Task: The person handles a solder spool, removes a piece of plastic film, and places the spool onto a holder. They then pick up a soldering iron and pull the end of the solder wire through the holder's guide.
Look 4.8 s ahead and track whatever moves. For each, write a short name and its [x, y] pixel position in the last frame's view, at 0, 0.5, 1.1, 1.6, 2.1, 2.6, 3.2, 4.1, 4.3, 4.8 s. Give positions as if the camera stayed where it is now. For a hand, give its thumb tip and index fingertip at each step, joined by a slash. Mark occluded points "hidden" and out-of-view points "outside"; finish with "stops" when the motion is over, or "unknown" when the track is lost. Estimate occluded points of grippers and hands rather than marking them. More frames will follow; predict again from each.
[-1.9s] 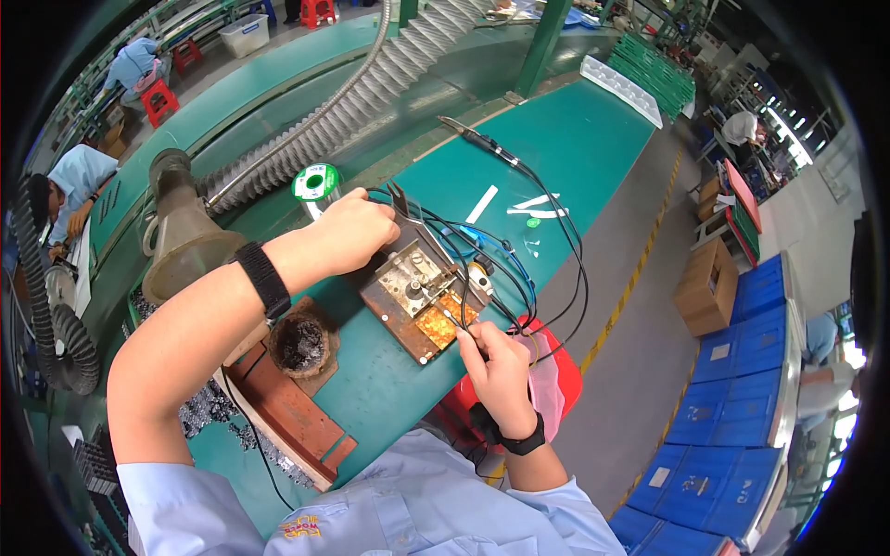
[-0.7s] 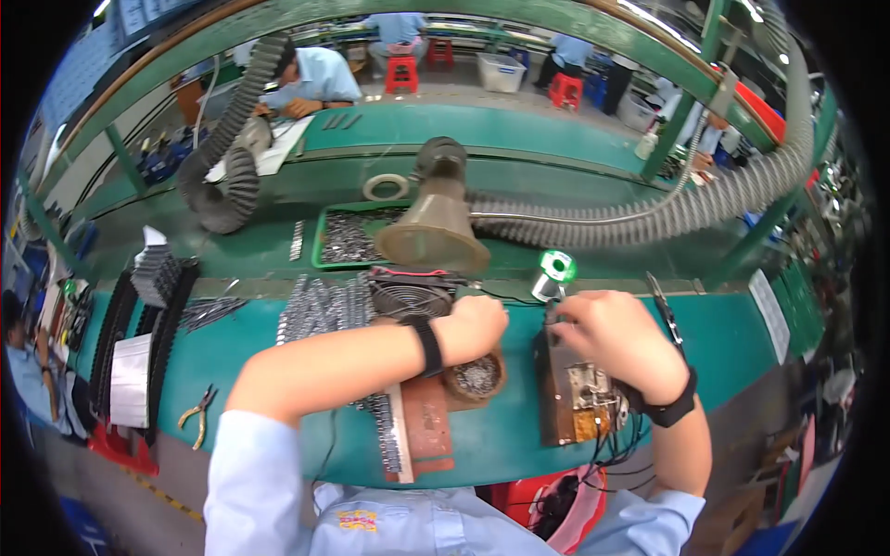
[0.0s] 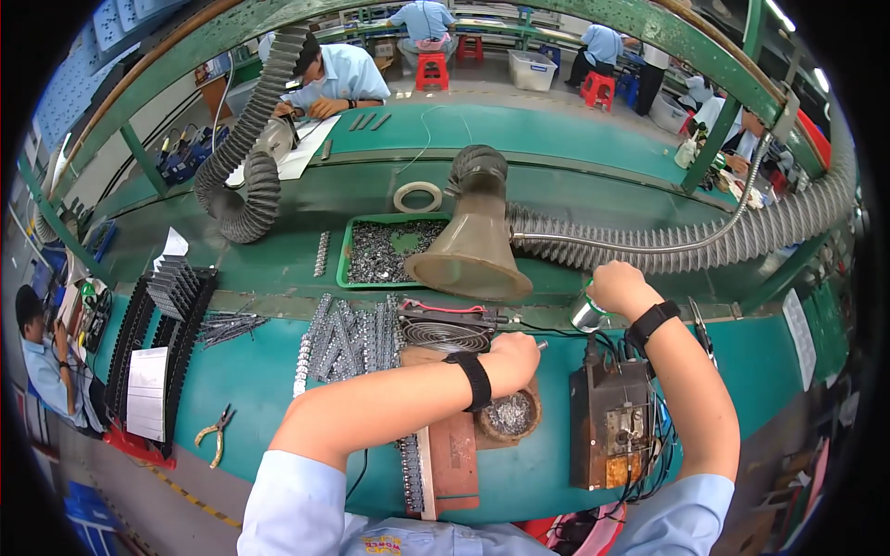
green solder wire spool: [591, 310] [588, 319] [587, 309] [595, 286] [658, 300] [658, 311] [636, 333] [629, 337] [627, 338] [623, 343]
metal spindle rod: [540, 346] [548, 350] [554, 345] [565, 333] [601, 325] [619, 320] [612, 343] [612, 345] stops
left hand: [516, 365]/[515, 360] [520, 365]/[520, 364] [525, 373]/[525, 353] [533, 360]/[534, 340] [574, 339]/[571, 325] [608, 322]/[604, 313] [605, 345]/[606, 335] [605, 344]/[609, 336] [602, 341]/[605, 336] [598, 358]/[600, 337]
right hand: [588, 292]/[603, 289] [569, 296]/[565, 291] [580, 303]/[596, 278] [600, 293]/[601, 266] [672, 296]/[662, 259] [677, 303]/[662, 275] [660, 327]/[646, 301] [661, 334]/[648, 309] [659, 336]/[647, 311] [654, 344]/[643, 315]

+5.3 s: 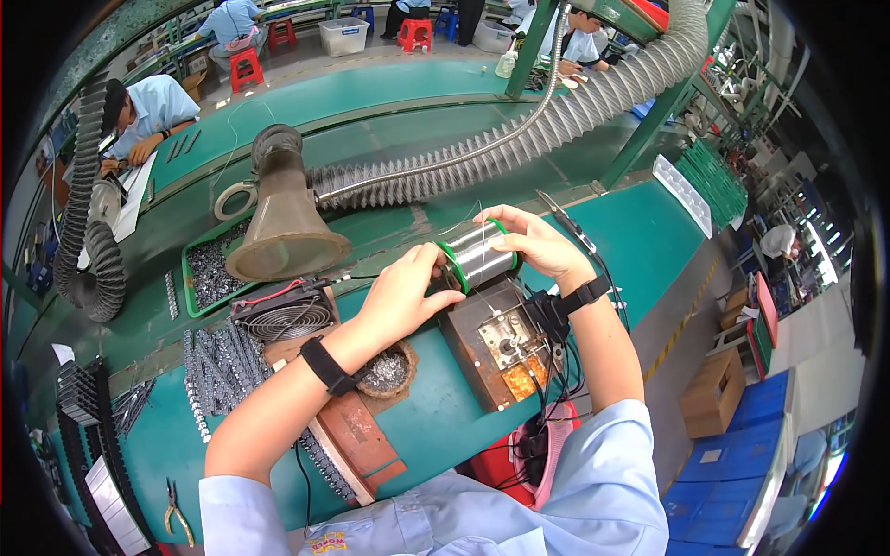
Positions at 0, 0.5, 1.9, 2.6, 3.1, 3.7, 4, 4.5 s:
green solder wire spool: [478, 257] [476, 255] [479, 268] [497, 269] [484, 275] stops
black corded soldering iron: [570, 224] [570, 224] [570, 224] [570, 224] [562, 221] [723, 338] [537, 502] [284, 500]
left hand: [456, 296]/[437, 266] [459, 293]/[442, 264] [448, 280]/[447, 247] [489, 285]/[490, 259] [247, 482]/[233, 467] [243, 502]/[245, 499] [346, 523]/[350, 516] [293, 517]/[305, 490]
right hand: [493, 244]/[478, 219] [493, 239]/[478, 219] [609, 343]/[601, 325] [624, 340]/[620, 328] [561, 235]/[574, 226] [722, 337]/[703, 332] [555, 497]/[515, 494] [325, 533]/[299, 495]

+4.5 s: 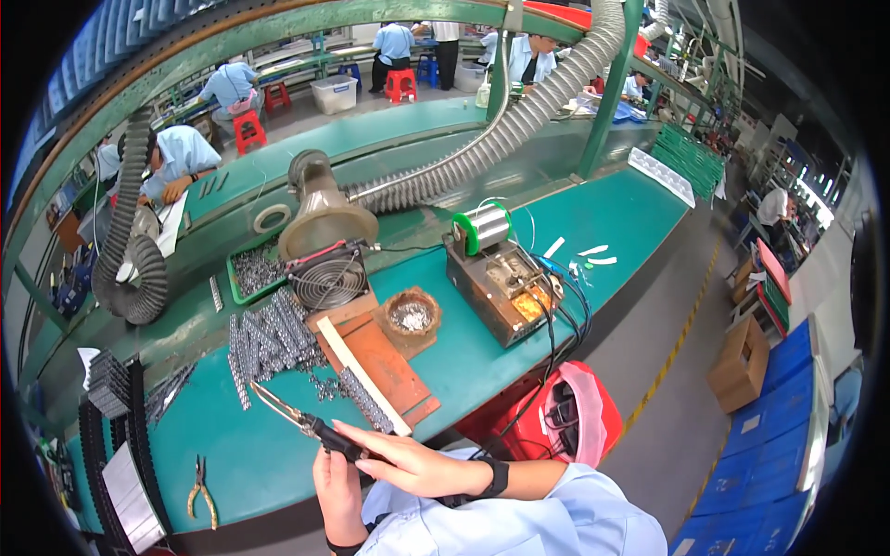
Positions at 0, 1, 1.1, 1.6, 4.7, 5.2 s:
black corded soldering iron: [323, 432] [300, 428] [301, 428] [301, 428] [312, 427] hidden
left hand: [331, 451]/[344, 430] [293, 436]/[317, 416] [292, 437]/[315, 417] [296, 434]/[317, 419] [301, 431]/[323, 420] unknown
right hand: [363, 465]/[339, 420] [438, 365]/[429, 362] [436, 366]/[427, 364] [434, 370]/[426, 365] [524, 198]/[512, 190] [521, 186]/[507, 190]

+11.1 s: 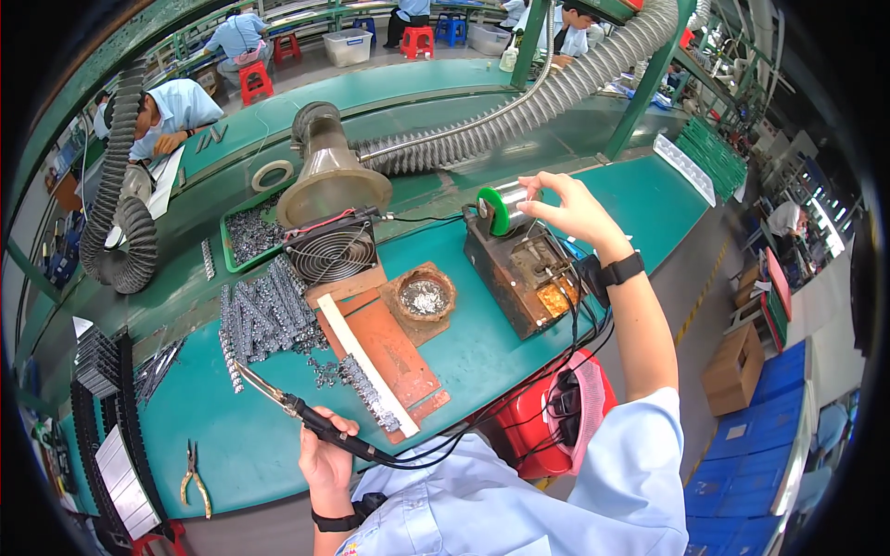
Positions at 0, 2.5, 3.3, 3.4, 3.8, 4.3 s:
right hand: [527, 206]/[535, 198] [526, 220]/[535, 207] [530, 229]/[538, 215] [526, 231]/[533, 218] stops

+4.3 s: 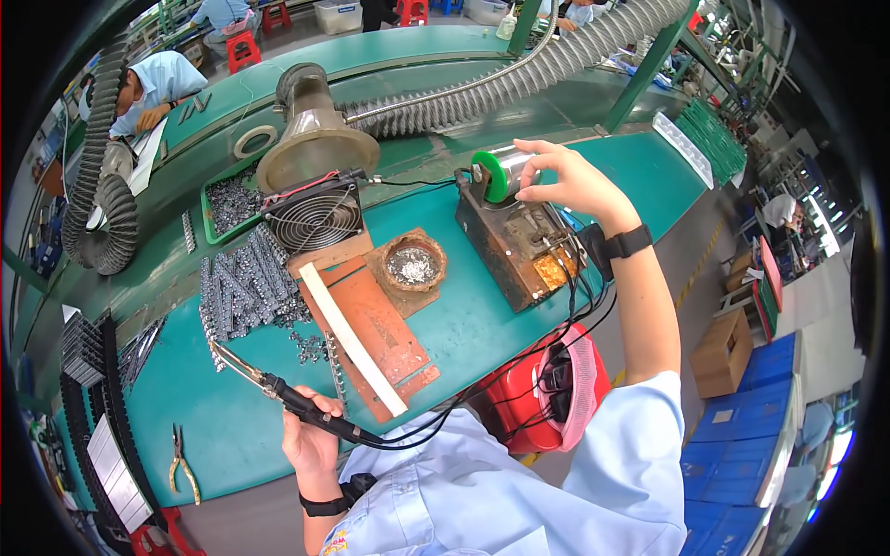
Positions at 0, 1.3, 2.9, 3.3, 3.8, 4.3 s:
right hand: [524, 198]/[531, 188] [527, 188]/[527, 182] [520, 198]/[528, 188] [529, 196]/[540, 185] [597, 295]/[616, 288] [441, 491]/[441, 487]

